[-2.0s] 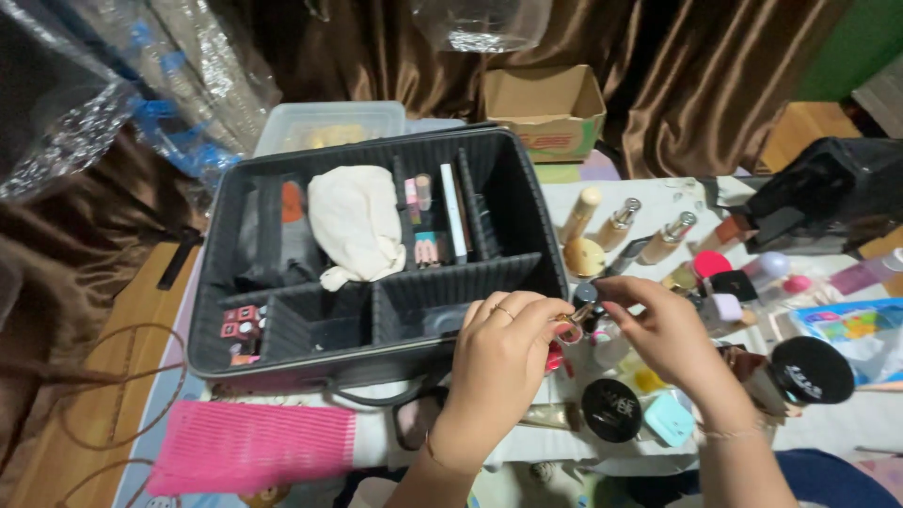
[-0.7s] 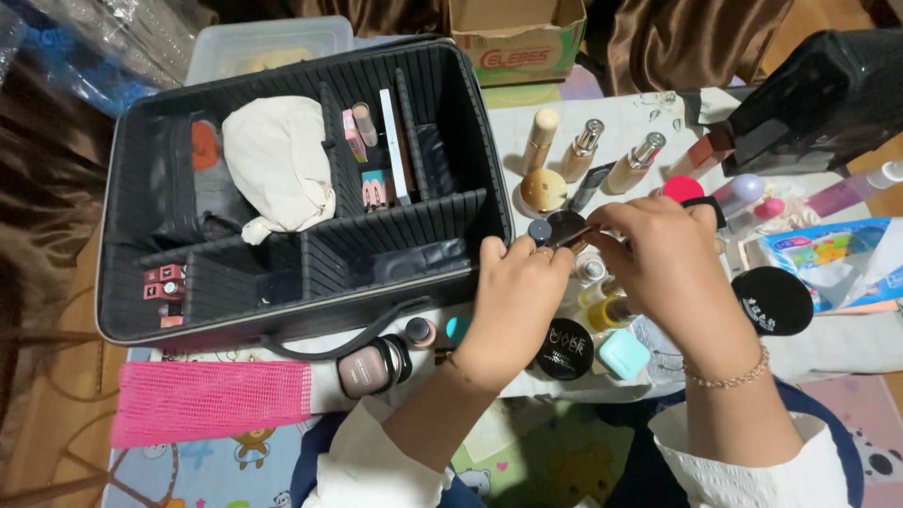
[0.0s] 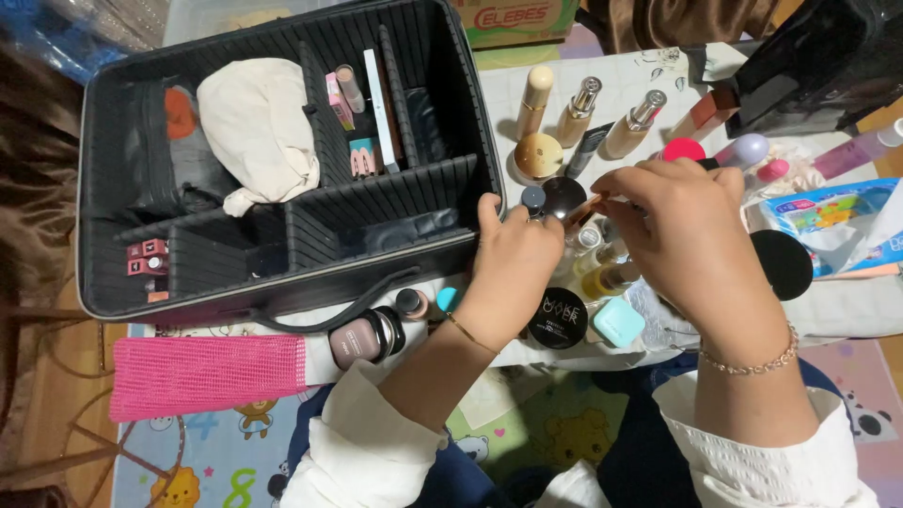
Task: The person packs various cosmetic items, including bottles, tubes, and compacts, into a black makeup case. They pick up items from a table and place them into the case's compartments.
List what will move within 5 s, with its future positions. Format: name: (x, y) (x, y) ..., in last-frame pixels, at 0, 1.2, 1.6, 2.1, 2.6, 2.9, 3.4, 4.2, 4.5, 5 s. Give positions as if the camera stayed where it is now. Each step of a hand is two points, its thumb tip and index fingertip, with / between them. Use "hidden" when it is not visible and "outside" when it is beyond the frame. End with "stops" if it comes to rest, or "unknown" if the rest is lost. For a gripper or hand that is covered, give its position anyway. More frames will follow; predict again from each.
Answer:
pink lip gloss tube with gold cap: (580, 213) (65, 278) (20, 274) (81, 234) (50, 260) (80, 258) (101, 258) (131, 258) (133, 255) (142, 272)
left hand: (538, 240)/(543, 237) (46, 289)/outside outside (69, 300)/(56, 278) (77, 302)/(68, 280) (78, 298)/(70, 276) (68, 301)/(65, 278) (67, 303)/(65, 279) (76, 301)/(70, 277) (67, 302)/(69, 277)
right hand: (607, 211)/(598, 199) (199, 280)/(175, 230) (59, 269)/(45, 242) (78, 237)/(24, 220) (57, 268)/(11, 261) (100, 266)/(74, 268) (112, 266)/(93, 258) (135, 267)/(138, 268) (158, 247)/(128, 259) (188, 271)/(129, 266)

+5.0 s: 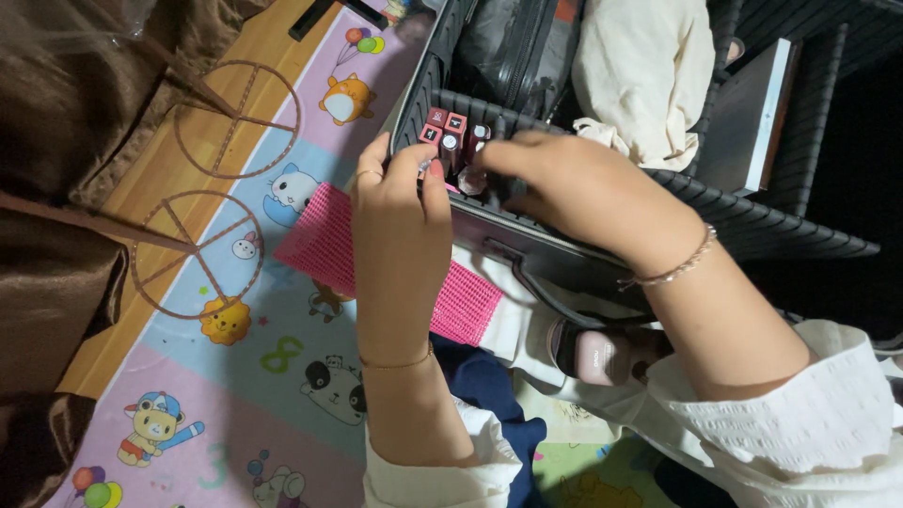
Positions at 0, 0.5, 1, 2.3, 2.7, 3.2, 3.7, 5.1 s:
left hand: (433, 177)/(439, 151) (428, 186)/(433, 161) (501, 226)/(450, 189) (805, 340)/(821, 298) outside (866, 387)/(867, 389) (861, 373)/(866, 379) (448, 165)/(454, 143)
right hand: (525, 209)/(490, 174) (497, 192)/(473, 176) (495, 186)/(479, 170) (897, 365)/(902, 321) outside outside outside (635, 223)/(659, 177)

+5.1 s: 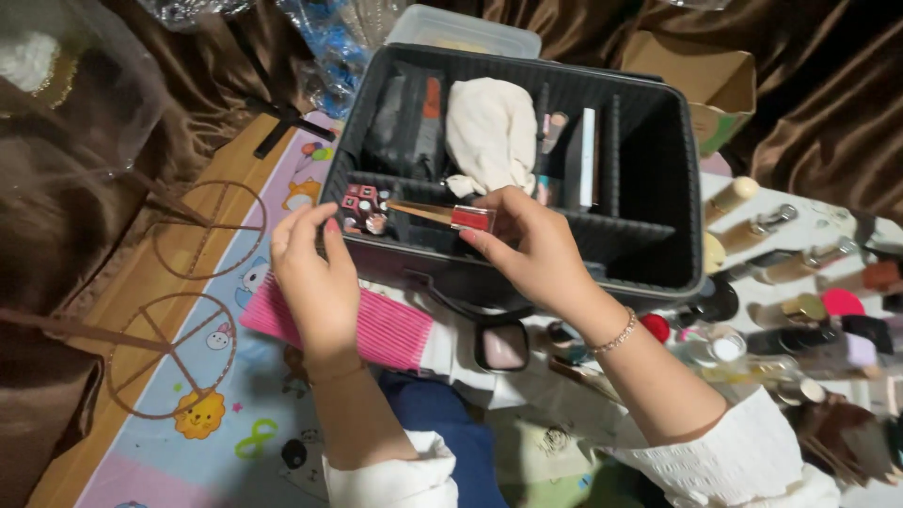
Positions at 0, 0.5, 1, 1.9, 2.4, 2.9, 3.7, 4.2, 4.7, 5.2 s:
red lip gloss with pointed gold cap: (444, 214) (376, 210) (358, 209) (364, 208) stops
left hand: (335, 224)/(336, 208) (345, 233)/(346, 219) (341, 231)/(338, 215) (342, 236)/(345, 220) (363, 229)/(363, 209) (472, 250)/(471, 214) (477, 349)/(470, 325) (481, 353)/(476, 327) (485, 358)/(483, 329) (561, 380)/(569, 352)
right hand: (468, 241)/(476, 209) (380, 199)/(371, 178) (359, 194)/(359, 178) (369, 225)/(363, 217) (376, 226)/(359, 231) (491, 257)/(482, 241) (504, 371)/(509, 332) (499, 375)/(510, 330) (513, 375)/(522, 337) (602, 406)/(611, 371)

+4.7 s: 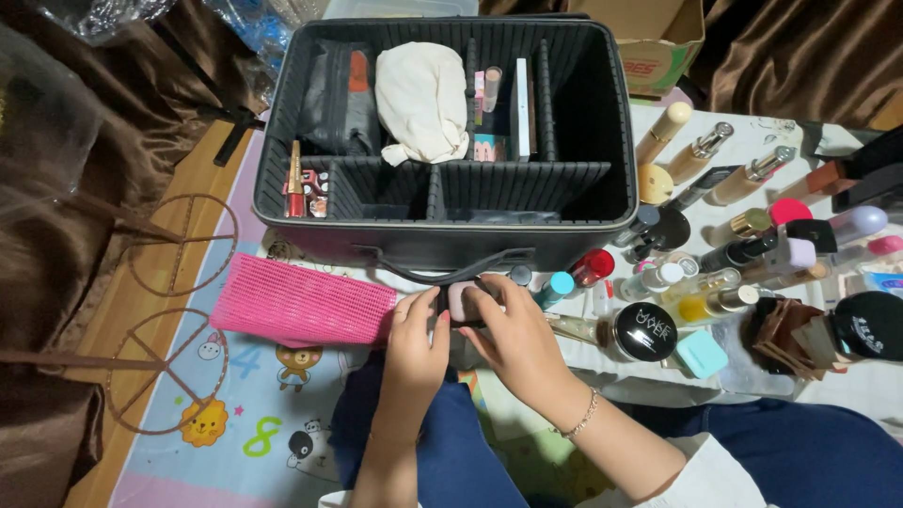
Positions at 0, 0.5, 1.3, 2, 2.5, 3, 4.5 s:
foundation bottle with silver cap: (749, 175) (749, 175) (749, 175) (739, 175) (800, 136) (639, 137) (578, 199)
left hand: (444, 316)/(438, 288) (504, 321)/(508, 292) (709, 204)/(721, 186) (718, 140)/(745, 132) (733, 100)/(750, 88) (620, 164)/(618, 142) (563, 218)/(566, 213)
right hand: (466, 326)/(468, 288) (546, 339)/(548, 304) (803, 239)/(803, 213) (755, 183)/(762, 152) (817, 136)/(831, 113) (664, 140)/(667, 105) (703, 158)/(692, 132)

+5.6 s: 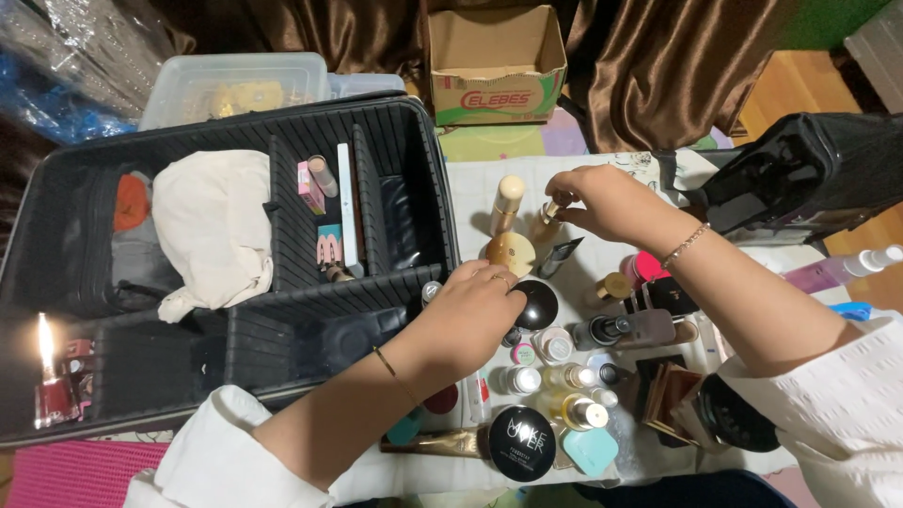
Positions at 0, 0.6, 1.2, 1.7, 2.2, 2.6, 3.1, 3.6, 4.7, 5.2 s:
beige foundation tube with cream cap: (505, 205) (517, 195) (446, 268) (435, 326) (448, 325) (447, 329) (431, 330) stops
foundation bottle with silver cap: (546, 220) (546, 220) (546, 220) (546, 220) (546, 220) (546, 220) (546, 220) (546, 220) (556, 223) (595, 211)
left hand: (498, 315)/(517, 302) (450, 276)/(469, 222) (379, 347)/(380, 291) (402, 359)/(409, 316) (434, 336)/(438, 323) (436, 330)/(438, 334) (417, 327)/(419, 325) (505, 289)/(527, 278) (523, 262)/(527, 269) (550, 249)/(547, 202)
right hand: (561, 219)/(556, 198) (525, 213)/(520, 180) (470, 289)/(454, 222) (436, 359)/(420, 314) (450, 345)/(442, 310) (452, 341)/(447, 332) (518, 334)/(502, 321) (621, 229)/(616, 216) (571, 218)/(566, 208) (616, 200)/(613, 186)

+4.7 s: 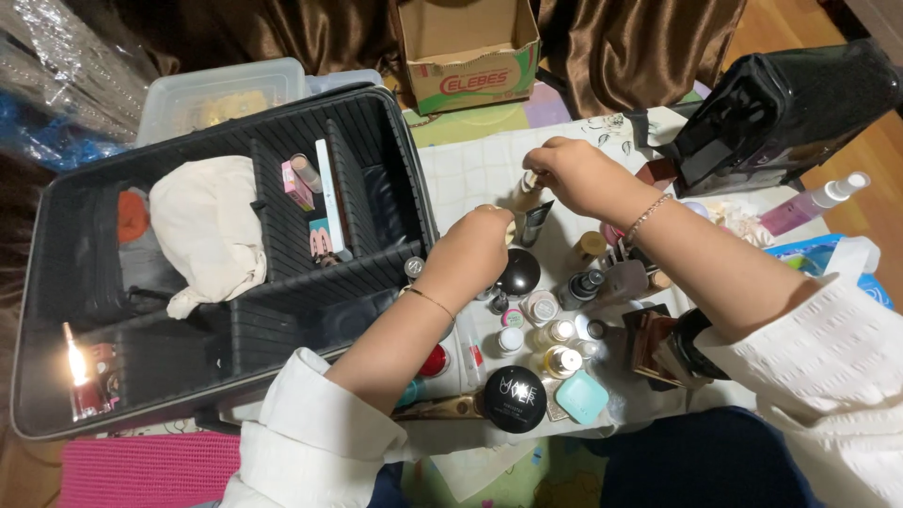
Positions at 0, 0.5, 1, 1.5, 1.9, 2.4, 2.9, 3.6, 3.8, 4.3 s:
foundation bottle with silver cap: (528, 189) (548, 168) (435, 221) (332, 250) (371, 271) (392, 279) (403, 281) (395, 274) (398, 283) (395, 282)
left hand: (493, 228)/(500, 234) (515, 212)/(508, 167) (461, 275)/(448, 226) (365, 280)/(343, 225) (375, 286)/(365, 256) (394, 293)/(392, 284) (404, 292)/(399, 302) (413, 303)/(413, 308) (404, 307)/(406, 315) (506, 338)/(519, 309)
right hand: (542, 183)/(536, 173) (567, 154)/(563, 141) (454, 190)/(430, 160) (334, 245)/(316, 206) (372, 274)/(359, 253) (391, 280)/(385, 276) (412, 304)/(404, 286) (480, 308)/(473, 291) (531, 312)/(523, 291) (697, 304)/(690, 263)

